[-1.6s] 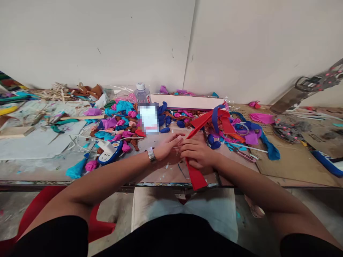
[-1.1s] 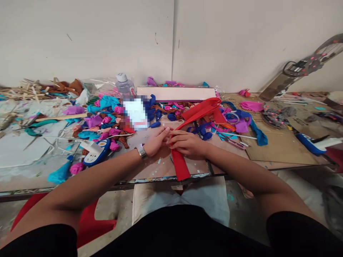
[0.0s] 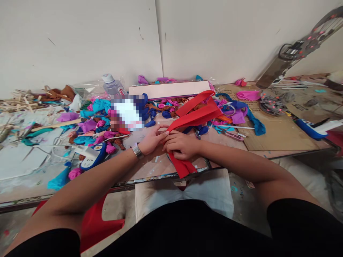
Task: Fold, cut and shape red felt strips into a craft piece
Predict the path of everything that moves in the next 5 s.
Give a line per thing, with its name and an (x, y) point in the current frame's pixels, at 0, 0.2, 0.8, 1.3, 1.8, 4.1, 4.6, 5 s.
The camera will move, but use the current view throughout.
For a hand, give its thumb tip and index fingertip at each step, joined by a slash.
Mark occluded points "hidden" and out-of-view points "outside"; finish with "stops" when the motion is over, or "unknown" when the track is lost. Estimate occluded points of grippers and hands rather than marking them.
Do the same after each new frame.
wide red felt sheet: (177, 128) (177, 129) (171, 130) (171, 129) (172, 124) (162, 129) (173, 124) (208, 36)
left hand: (170, 133)/(170, 128) (171, 133)/(169, 127) (168, 128)/(168, 126) (167, 128)/(168, 126) (160, 123)/(163, 120) unknown
right hand: (175, 152)/(170, 156) (174, 153)/(170, 157) (175, 133)/(167, 132) (175, 131)/(172, 134) (178, 128)/(176, 131) (178, 129)/(171, 120) (181, 122)/(175, 120) unknown

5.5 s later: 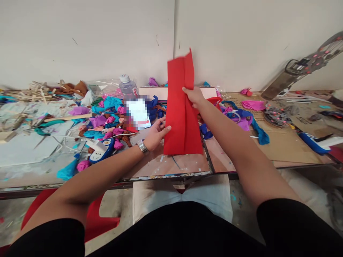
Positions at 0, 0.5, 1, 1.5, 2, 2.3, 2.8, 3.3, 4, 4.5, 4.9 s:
wide red felt sheet: (181, 107) (180, 117) (182, 118) (182, 117) (183, 119) (185, 119) (185, 124) (181, 118) stops
pink-handled thread snips: (238, 142) (238, 142) (238, 142) (238, 142) (238, 142) (234, 140) (237, 139) (235, 133) (228, 135) (200, 180) (190, 179)
left hand: (169, 125)/(168, 119) (170, 129)/(168, 120) (174, 133)/(173, 126) (170, 129)/(171, 122) (173, 131)/(172, 116) (174, 135)/(178, 127) (175, 146)/(185, 141) (177, 145)/(180, 135) (177, 147)/(182, 138) (180, 150)/(184, 145) (175, 149)/(185, 145)

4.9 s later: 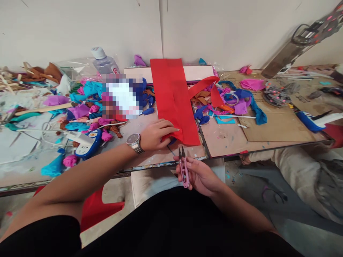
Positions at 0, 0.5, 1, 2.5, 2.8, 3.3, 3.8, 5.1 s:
pink-handled thread snips: (184, 168) (185, 164) (181, 166) (213, 154) (205, 142) (183, 118) (186, 116) (190, 168)
left hand: (169, 137)/(179, 132) (173, 142)/(180, 138) (167, 122)/(172, 119) (166, 141)/(182, 132) (163, 133)/(178, 127) (161, 132)/(174, 127) (161, 136)/(175, 128) (171, 145)/(179, 141)
right hand: (185, 163)/(176, 159) (186, 159)/(178, 154) (178, 171)/(170, 159) (204, 158)/(197, 150) (197, 143)/(191, 136) (182, 122)/(176, 112) (184, 114)/(179, 117) (190, 159)/(181, 162)

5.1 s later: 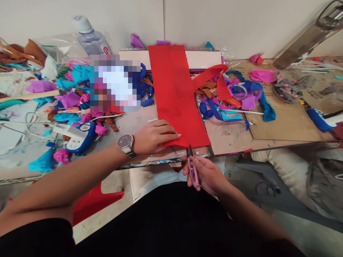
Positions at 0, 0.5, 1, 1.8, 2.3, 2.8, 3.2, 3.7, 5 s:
wide red felt sheet: (176, 96) (175, 97) (174, 98) (174, 97) (176, 97) (181, 101) (182, 108) (185, 111) (184, 113)
pink-handled thread snips: (192, 168) (193, 164) (193, 164) (195, 168) (208, 163) (216, 152) (205, 169) (209, 177) (202, 178)
left hand: (172, 142)/(181, 138) (172, 145)/(181, 140) (171, 146)/(182, 143) (170, 142)/(181, 135) (170, 137)/(179, 127) (166, 135)/(183, 124) (174, 132)/(164, 113) (178, 136)/(176, 124) (184, 162)/(171, 136)
right hand: (192, 158)/(182, 160) (193, 156)/(185, 160) (191, 155)/(184, 159) (194, 163)/(188, 170) (202, 167)/(201, 172) (205, 153)/(200, 150) (195, 173)/(193, 171) (193, 180)/(196, 170) (203, 181)/(186, 171)

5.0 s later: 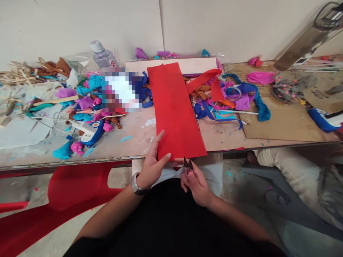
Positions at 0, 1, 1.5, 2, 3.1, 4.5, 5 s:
pink-handled thread snips: (188, 168) (184, 176) (186, 168) (185, 168) (183, 169) stops
left hand: (173, 153)/(164, 132) (173, 154)/(171, 138) (175, 153)/(173, 136) (172, 152)/(173, 138) (165, 150)/(168, 139) stops
right hand: (188, 170)/(176, 163) (184, 166)/(177, 171) (185, 159)/(180, 165) (184, 159)/(179, 165) (183, 160)/(178, 167) stops

